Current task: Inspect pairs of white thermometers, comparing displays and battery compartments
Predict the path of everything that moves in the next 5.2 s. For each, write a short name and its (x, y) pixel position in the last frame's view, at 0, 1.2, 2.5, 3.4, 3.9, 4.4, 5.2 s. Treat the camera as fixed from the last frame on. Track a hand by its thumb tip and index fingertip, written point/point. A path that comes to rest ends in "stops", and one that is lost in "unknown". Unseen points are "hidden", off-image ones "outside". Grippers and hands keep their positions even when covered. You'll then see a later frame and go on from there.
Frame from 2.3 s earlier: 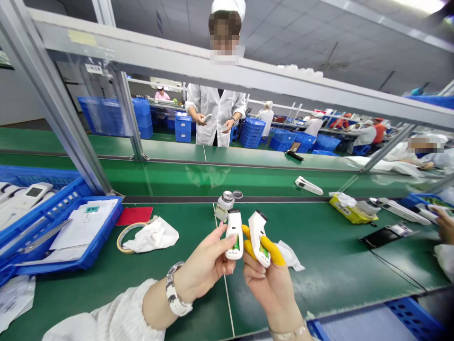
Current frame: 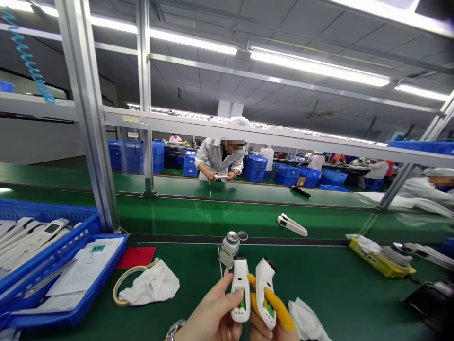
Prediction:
white infrared thermometer: (240, 289) (245, 297) (243, 298) (241, 297) (210, 287) (196, 278) (217, 303)
white infrared thermometer: hidden (272, 303) (274, 311) (265, 307) (231, 287) (217, 278) (239, 302)
pair of white thermometers: (292, 225) (292, 225) (292, 225) (292, 225) (292, 225) (231, 223) (265, 266)
left hand: (241, 286)/(237, 278) (252, 313)/(239, 272) (253, 324)/(245, 278) (249, 314)/(253, 295) (225, 307)/(205, 273) (212, 294)/(200, 274) (233, 333)/(226, 306)

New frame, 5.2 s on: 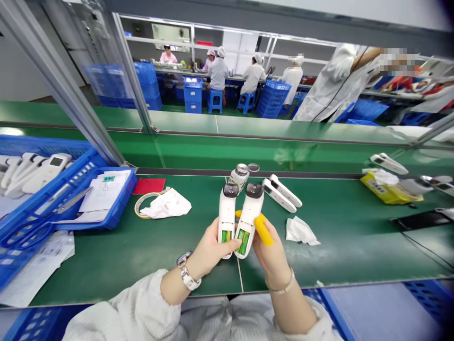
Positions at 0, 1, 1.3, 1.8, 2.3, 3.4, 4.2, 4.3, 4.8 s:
white infrared thermometer: (227, 220) (232, 230) (232, 230) (232, 224) (234, 228) (230, 229) (223, 228) stops
white infrared thermometer: (248, 220) (259, 235) (259, 235) (261, 231) (260, 234) (246, 229) stops
left hand: (242, 240)/(235, 221) (240, 249)/(241, 232) (239, 250)/(241, 234) (233, 232)/(237, 221) (236, 237)/(233, 218) (225, 219)/(229, 207) (232, 226)/(229, 219) (228, 220)/(228, 220) (213, 212)/(227, 213)
right hand: (254, 222)/(246, 211) (269, 235)/(259, 222) (268, 235)/(258, 222) (259, 229)/(258, 217) (259, 227)/(254, 221) (256, 226)/(254, 212) stops

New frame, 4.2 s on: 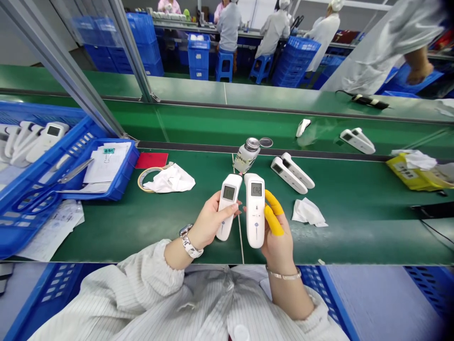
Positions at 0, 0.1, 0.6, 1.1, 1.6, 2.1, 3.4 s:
white infrared thermometer: (228, 206) (226, 205) (225, 205) (224, 208) (229, 206) (230, 208) (206, 205)
white infrared thermometer: (255, 209) (254, 209) (255, 210) (255, 207) (246, 210) (247, 211) (245, 221)
left hand: (238, 204)/(235, 197) (234, 198)/(234, 198) (218, 189)/(233, 191) (216, 188)/(234, 192) (226, 193)/(236, 193) (229, 196)/(234, 192) (226, 206)/(205, 188)
right hand: (265, 206)/(264, 193) (266, 206)/(264, 193) (266, 204)/(262, 194) (267, 204)/(259, 192) (250, 212)/(245, 200) (247, 214)/(244, 201) (241, 219)/(239, 211)

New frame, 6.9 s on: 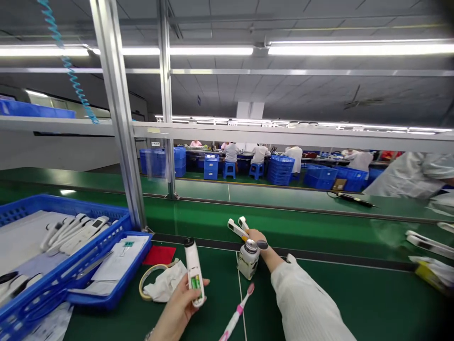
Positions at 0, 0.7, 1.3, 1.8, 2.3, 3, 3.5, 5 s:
white infrared thermometer: (194, 272) (228, 302) (243, 326) (241, 329) (241, 329) (240, 321) (239, 325) (243, 332)
white infrared thermometer: hidden (290, 309) (260, 333) (255, 326) (255, 325) (252, 319) (248, 321) (258, 333)
white infrared thermometer: hidden (279, 284) (276, 295) stops
left hand: (203, 286)/(199, 269) (223, 324)/(233, 312) outside/(245, 312) outside/(247, 318) outside/(248, 322) (239, 319)/(239, 298) outside/(246, 312) (246, 331)/(240, 308)

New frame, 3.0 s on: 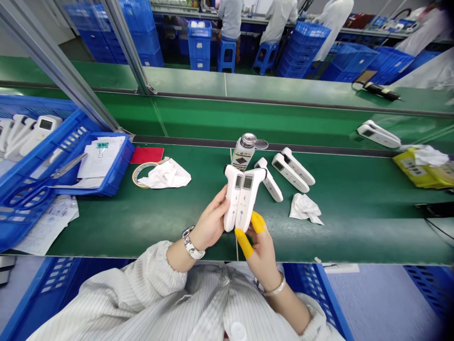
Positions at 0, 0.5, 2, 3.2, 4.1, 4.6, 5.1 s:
white infrared thermometer: (232, 198) (231, 201) (234, 204) (234, 203) (238, 205) (238, 210) (234, 207)
white infrared thermometer: (248, 200) (244, 201) (251, 208) (249, 208) (255, 209) (257, 215) (260, 210)
left hand: (232, 198)/(233, 184) (241, 212)/(239, 193) (237, 205)/(233, 190) (234, 199)/(236, 195) (241, 213)/(238, 190) (243, 219)/(239, 194) (237, 209)/(231, 185)
right hand: (237, 232)/(242, 211) (240, 233)/(244, 215) (247, 209)/(246, 196) (248, 202)/(245, 195) (250, 215)/(255, 194) (250, 222)/(254, 206) (250, 218)/(264, 196)

